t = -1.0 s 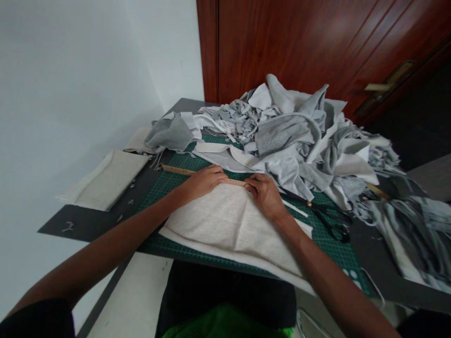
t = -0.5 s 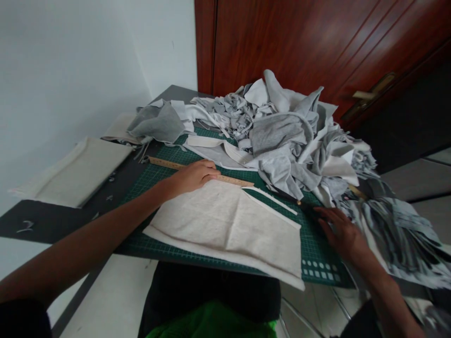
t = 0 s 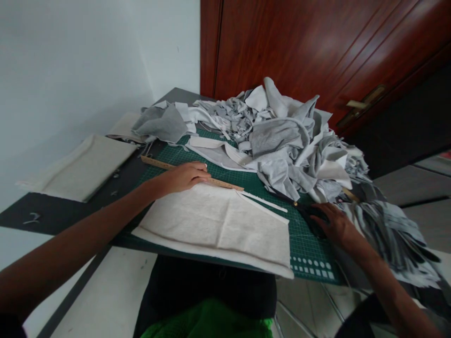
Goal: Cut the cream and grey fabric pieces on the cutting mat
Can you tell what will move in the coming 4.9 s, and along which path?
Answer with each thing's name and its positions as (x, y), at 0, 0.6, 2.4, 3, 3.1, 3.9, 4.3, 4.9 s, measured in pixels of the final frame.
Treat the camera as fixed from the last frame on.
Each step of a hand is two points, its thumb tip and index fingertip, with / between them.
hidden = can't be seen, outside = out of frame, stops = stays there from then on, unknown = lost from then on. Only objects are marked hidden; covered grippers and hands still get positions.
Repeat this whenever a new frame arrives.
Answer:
large cream fabric panel: (215, 221) (213, 220) (205, 235) (203, 237) stops
wooden ruler: (192, 175) (190, 174) (193, 184) stops
black tailor's scissors: (304, 208) (304, 208) hidden (281, 228) (279, 227) (264, 217) (262, 216) (260, 217)
left hand: (206, 178)/(210, 181) (205, 177)/(210, 179) (207, 191)/(209, 190) stops
right hand: (313, 215)/(311, 206) (236, 270)/(235, 258) unknown

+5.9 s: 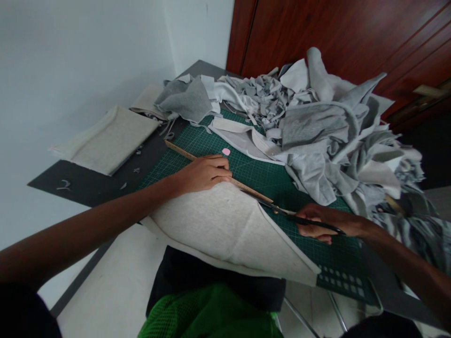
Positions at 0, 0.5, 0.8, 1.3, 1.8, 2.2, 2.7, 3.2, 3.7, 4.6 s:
black tailor's scissors: (288, 215) (287, 216) (287, 216) (287, 216) (287, 216) (286, 217) (286, 217) (285, 216) (285, 217) (278, 212)
right hand: (301, 234)/(314, 234) (300, 233)/(314, 234) (301, 234)/(315, 233) (299, 233)/(314, 233) (299, 235)/(315, 234) (296, 233)/(313, 235) (296, 235)/(314, 236) (298, 237)/(314, 235) (296, 235)/(313, 234) (288, 230)/(306, 231)

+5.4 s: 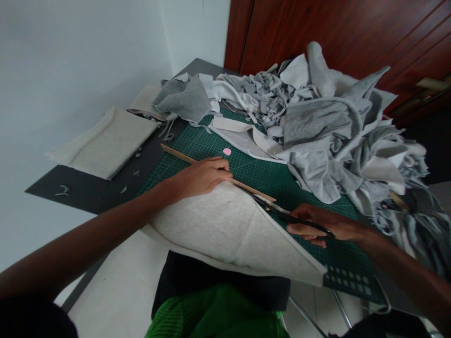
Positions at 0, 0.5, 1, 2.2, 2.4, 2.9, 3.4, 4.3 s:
black tailor's scissors: (280, 213) (279, 214) (279, 213) (280, 212) (281, 211) (281, 210) (274, 208) (271, 207)
right hand: (290, 232)/(309, 233) (289, 233)/(309, 235) (289, 232)/(308, 234) (289, 229)/(313, 233) (289, 229)/(311, 230) (292, 230)/(310, 227) (283, 227)/(305, 225) (280, 225)/(303, 225)

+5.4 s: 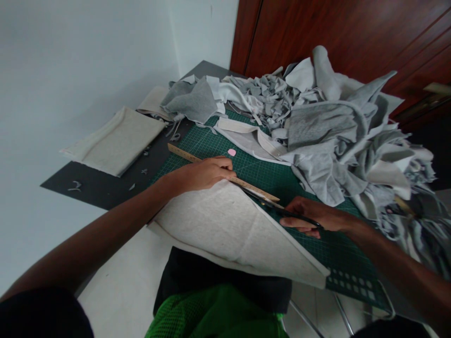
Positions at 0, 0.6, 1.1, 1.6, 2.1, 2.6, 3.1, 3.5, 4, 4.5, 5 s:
wooden ruler: (223, 174) (223, 173) (223, 173) (222, 173) (223, 172) (224, 173) (224, 172) (224, 173) (219, 170) (215, 168) (220, 169)
black tailor's scissors: (274, 207) (270, 206) (269, 206) (270, 205) (271, 205) (265, 204) (264, 204) (264, 204) (263, 203) (262, 202) (257, 199)
left hand: (231, 177)/(234, 186) (229, 176)/(235, 185) (229, 175)/(233, 185) (227, 174)/(231, 183) (226, 174)/(230, 181) (227, 172)/(232, 179) (227, 173)/(232, 181) (227, 173)/(232, 180) (222, 171)/(226, 178) (220, 169)/(221, 176) (220, 169)/(225, 178)
right hand: (283, 227)/(305, 226) (277, 224)/(299, 223) (277, 224)/(300, 224) (278, 225)/(299, 224) (277, 224)/(300, 225) (273, 223)/(292, 220) (271, 220)/(292, 220) (271, 223)/(291, 221) (270, 221)/(290, 221) (268, 218)/(291, 220) (263, 216)/(285, 215)

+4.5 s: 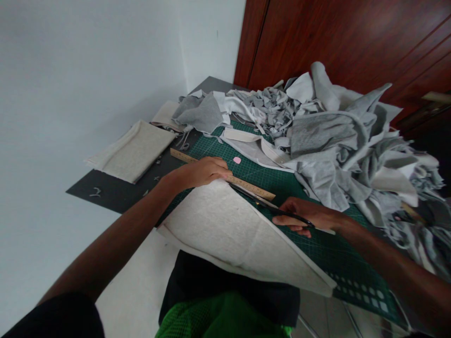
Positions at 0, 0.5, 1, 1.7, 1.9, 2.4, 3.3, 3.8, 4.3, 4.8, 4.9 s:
black tailor's scissors: (268, 207) (263, 204) (261, 205) (261, 203) (262, 204) (261, 204) (259, 204) (255, 199) stops
right hand: (274, 222)/(296, 225) (268, 220)/(290, 220) (265, 222)/(282, 227) (265, 218)/(283, 225) (265, 219)/(284, 225) (263, 220)/(286, 226) (262, 220)/(289, 223) (257, 219)/(278, 221) stops

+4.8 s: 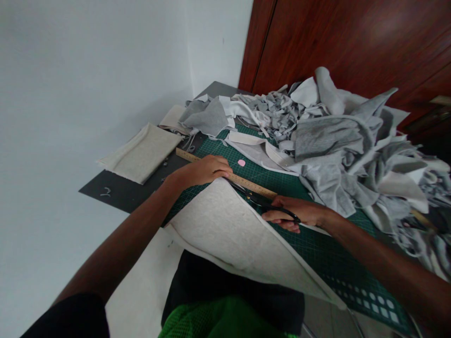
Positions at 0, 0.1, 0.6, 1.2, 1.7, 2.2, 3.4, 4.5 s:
large cream fabric panel: (236, 236) (236, 236) (236, 236) (236, 235) (236, 235) (237, 239) (237, 239) (246, 227)
wooden ruler: (226, 174) (226, 174) (227, 173) (227, 172) (227, 171) (226, 170) (200, 151) (202, 150)
black tailor's scissors: (259, 201) (259, 201) (259, 202) (256, 202) (254, 201) (255, 200) (292, 189) (302, 185)
thin cream fabric strip: (314, 228) (314, 228) (314, 228) (314, 228) (314, 228) (262, 199) (265, 171) (260, 166)
left hand: (230, 174)/(231, 178) (231, 173)/(231, 178) (230, 173)/(231, 177) (231, 172)/(231, 177) (230, 172)/(231, 176) (230, 170)/(231, 174) (229, 157)/(234, 156) (245, 179)/(241, 179)
right hand: (261, 218)/(281, 221) (261, 220)/(282, 221) (260, 218)/(281, 222) (256, 218)/(279, 223) (258, 221)/(276, 223) (257, 218)/(277, 223) (294, 207)/(307, 207) (318, 199)/(308, 191)

